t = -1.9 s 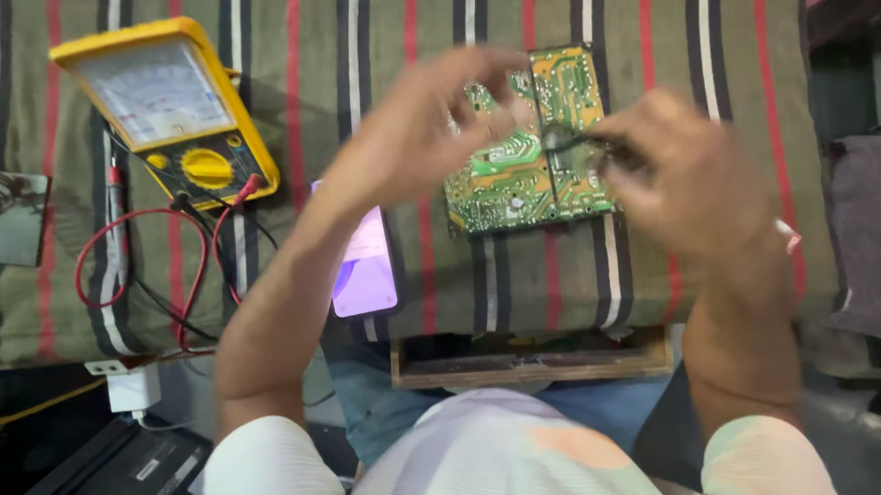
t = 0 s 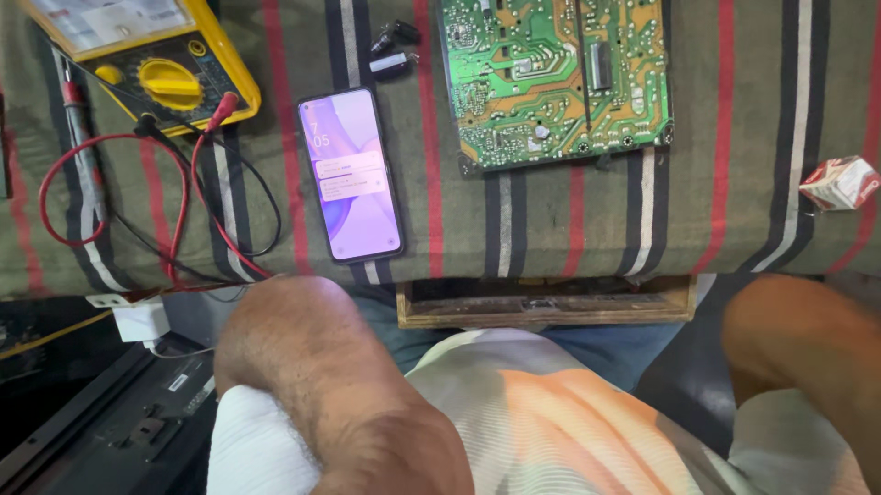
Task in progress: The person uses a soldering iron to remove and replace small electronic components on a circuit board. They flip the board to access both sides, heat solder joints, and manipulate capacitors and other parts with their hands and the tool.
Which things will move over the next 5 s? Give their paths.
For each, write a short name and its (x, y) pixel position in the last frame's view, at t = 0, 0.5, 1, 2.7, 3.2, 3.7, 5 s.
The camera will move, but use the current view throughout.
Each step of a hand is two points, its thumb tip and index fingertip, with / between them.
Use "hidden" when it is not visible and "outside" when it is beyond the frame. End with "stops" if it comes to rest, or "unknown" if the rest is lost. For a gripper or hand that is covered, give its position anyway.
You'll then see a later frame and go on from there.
circuit board: (555, 69) (555, 69) (555, 69) (555, 69) (555, 69) hidden outside
yellow soldering iron: hidden hidden outside (54, 335) outside (658, 65) (668, 107)
right hand: (831, 386)/(843, 360) (740, 89)/(769, 63) outside (452, 217)/(472, 181) outside (638, 57)/(648, 9) (643, 93)/(655, 71)

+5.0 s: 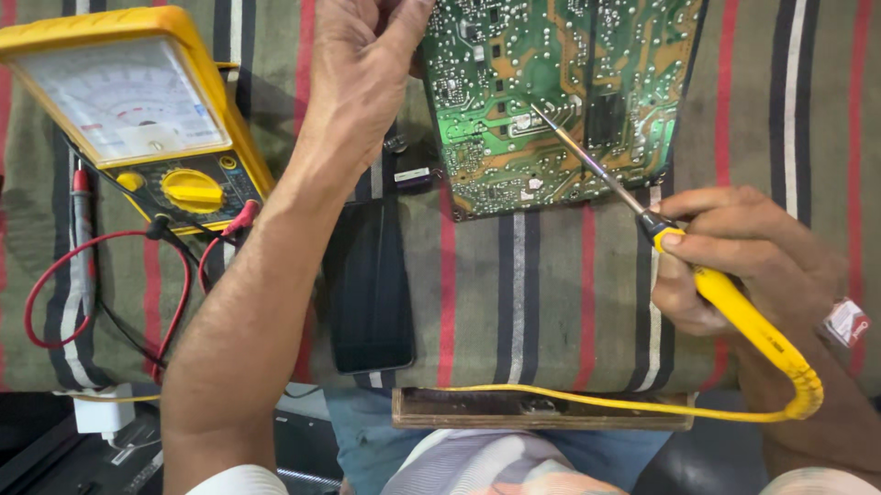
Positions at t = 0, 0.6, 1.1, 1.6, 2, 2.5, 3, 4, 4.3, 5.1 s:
circuit board: (557, 96) (564, 94) (553, 91) (556, 90) (557, 91) (555, 90) (552, 91) (569, 85) (619, 73) (605, 138)
yellow soldering iron: (695, 268) (680, 256) (651, 261) (652, 258) (647, 254) (650, 253) (647, 252) (694, 223) (802, 157) (786, 159)
large purple capacitor: (413, 177) (413, 177) (413, 177) (413, 177) (413, 177) (413, 177) (413, 177) (413, 177) (413, 177) (424, 135)
left hand: outside outside outside outside outside outside outside outside (437, 13)/(435, 7) (453, 144)/(430, 112)
right hand: (663, 239)/(678, 227) (655, 230)/(662, 216) (632, 268)/(642, 233) (627, 263)/(634, 231) (629, 262)/(637, 229) (629, 260)/(632, 224) (629, 268)/(627, 232) (562, 264)/(642, 187) (742, 135)/(756, 110) (760, 146)/(756, 135)

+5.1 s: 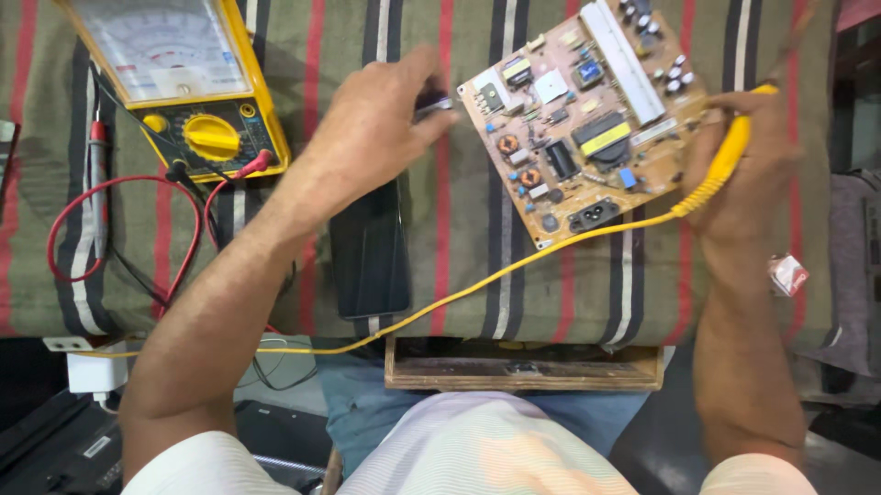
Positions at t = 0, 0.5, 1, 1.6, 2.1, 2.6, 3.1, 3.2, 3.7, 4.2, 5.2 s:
circuit board: (589, 121) (572, 132) stops
yellow soldering iron: (743, 131) (753, 161) (667, 206) (646, 209) (629, 210) (627, 209) (622, 216) (623, 217) (607, 212) (595, 216) (593, 213)
large purple capacitor: (432, 104) (477, 58) (443, 45) stops
left hand: (457, 116)/(436, 86) (500, 77)/(486, 43) (462, 65)/(451, 34) (460, 67)/(452, 36) (460, 65)/(451, 34) (459, 68)/(452, 32) (456, 68)/(450, 28) (458, 68)/(451, 27) (459, 68)/(452, 25) (460, 70)/(455, 22) (463, 68)/(446, 25)
right hand: (722, 123)/(719, 114) (759, 174)/(745, 109) (650, 170)/(654, 162) (629, 183)/(629, 156) (598, 185)/(604, 168) (599, 185)/(605, 168) (599, 199)/(606, 178) (611, 206)/(614, 182) (581, 194)/(586, 179) (572, 195)/(575, 182) (570, 197)/(572, 180)

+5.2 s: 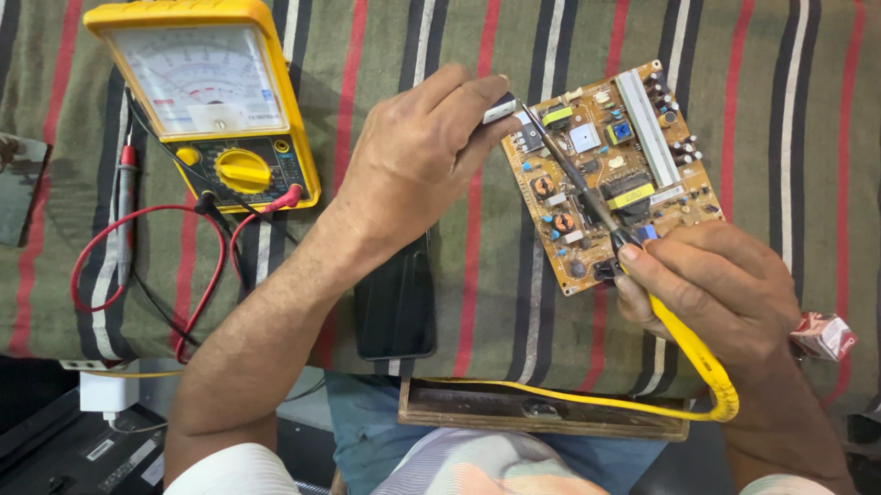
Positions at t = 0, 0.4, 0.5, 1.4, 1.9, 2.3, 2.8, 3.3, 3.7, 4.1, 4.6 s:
yellow soldering iron: (647, 286) (634, 283) (632, 285) (673, 185) (628, 236) (613, 246) (599, 248) (584, 263) (585, 249) (601, 170) (638, 170)
large purple capacitor: (500, 109) (499, 99) (500, 100) (449, 56) (438, 56) (438, 59) (441, 64) (429, 62) (426, 63) (427, 64) (432, 72)
left hand: (514, 124)/(501, 81) (521, 122)/(509, 50) (520, 119)/(509, 44) (460, 39)/(451, 38) (446, 27)/(434, 42) (448, 29)/(435, 47) (445, 29)/(435, 69) (420, 10)/(413, 79) (416, 2)/(412, 76) (422, 8)/(411, 74) (433, 21)/(420, 80)
right hand: (619, 263)/(626, 251) (601, 264)/(609, 251) (596, 263)/(605, 252) (626, 156)/(667, 123) (591, 221)/(605, 211) (578, 229)/(588, 227) (577, 244)/(568, 236) (557, 259)/(549, 248) (562, 248)/(558, 235) (569, 166)/(584, 143) (614, 158)/(615, 147)

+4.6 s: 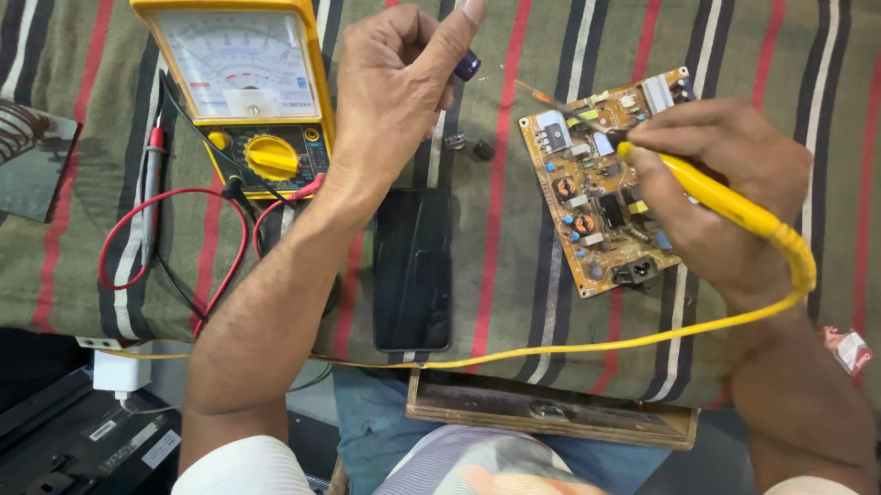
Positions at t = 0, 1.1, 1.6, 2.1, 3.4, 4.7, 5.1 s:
yellow soldering iron: (668, 169) (643, 248) (641, 252) (641, 251) (641, 225) (727, 193) (704, 212)
small black capacitor: (456, 142) (456, 142) (456, 142) (456, 142) (456, 142) (474, 105) (488, 106)
left hand: (471, 12)/(452, 71) (475, 20)/(447, 79) (477, 20)/(446, 83) (479, 21)/(445, 83) (473, 15)/(442, 82) (477, 119)/(472, 97) (491, 120)/(486, 98)
right hand: (643, 156)/(645, 145) (623, 232)/(626, 220) (624, 238)/(625, 227) (623, 239)/(625, 228) (623, 196)/(627, 183) (711, 176)/(716, 174) (682, 189)/(689, 187)

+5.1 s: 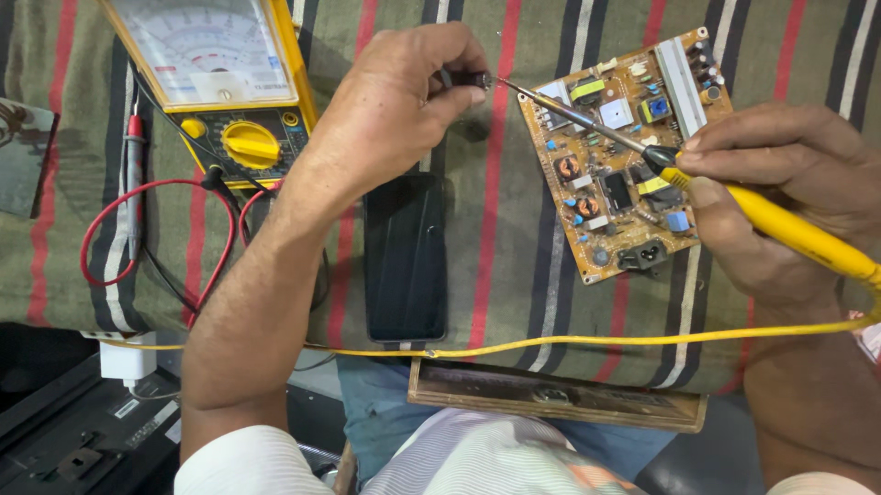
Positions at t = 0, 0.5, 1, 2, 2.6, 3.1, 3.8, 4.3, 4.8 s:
yellow soldering iron: (716, 193) (713, 191) (710, 189) (716, 203) (749, 170) (804, 141) (849, 135) (838, 103) (784, 103)
small black capacitor: (472, 80) (474, 82) (476, 83) (476, 80) (492, 71) (739, 122) (801, 122) (672, 86) hidden
left hand: (481, 95)/(475, 71) (486, 96)/(482, 73) (485, 97)/(481, 75) (485, 95)/(482, 69) (495, 92)/(494, 60) (663, 144)/(711, 115) (731, 128)/(779, 99) (657, 99)/(678, 67) (610, 54)/(644, 30)
right hand: (692, 167)/(700, 165) (689, 173)/(694, 167) (688, 168)/(691, 164) (698, 182)/(698, 174) (720, 142)/(717, 134) (731, 130)/(725, 117) (795, 111)/(771, 124) (798, 65)/(770, 88) (780, 86)/(793, 99)

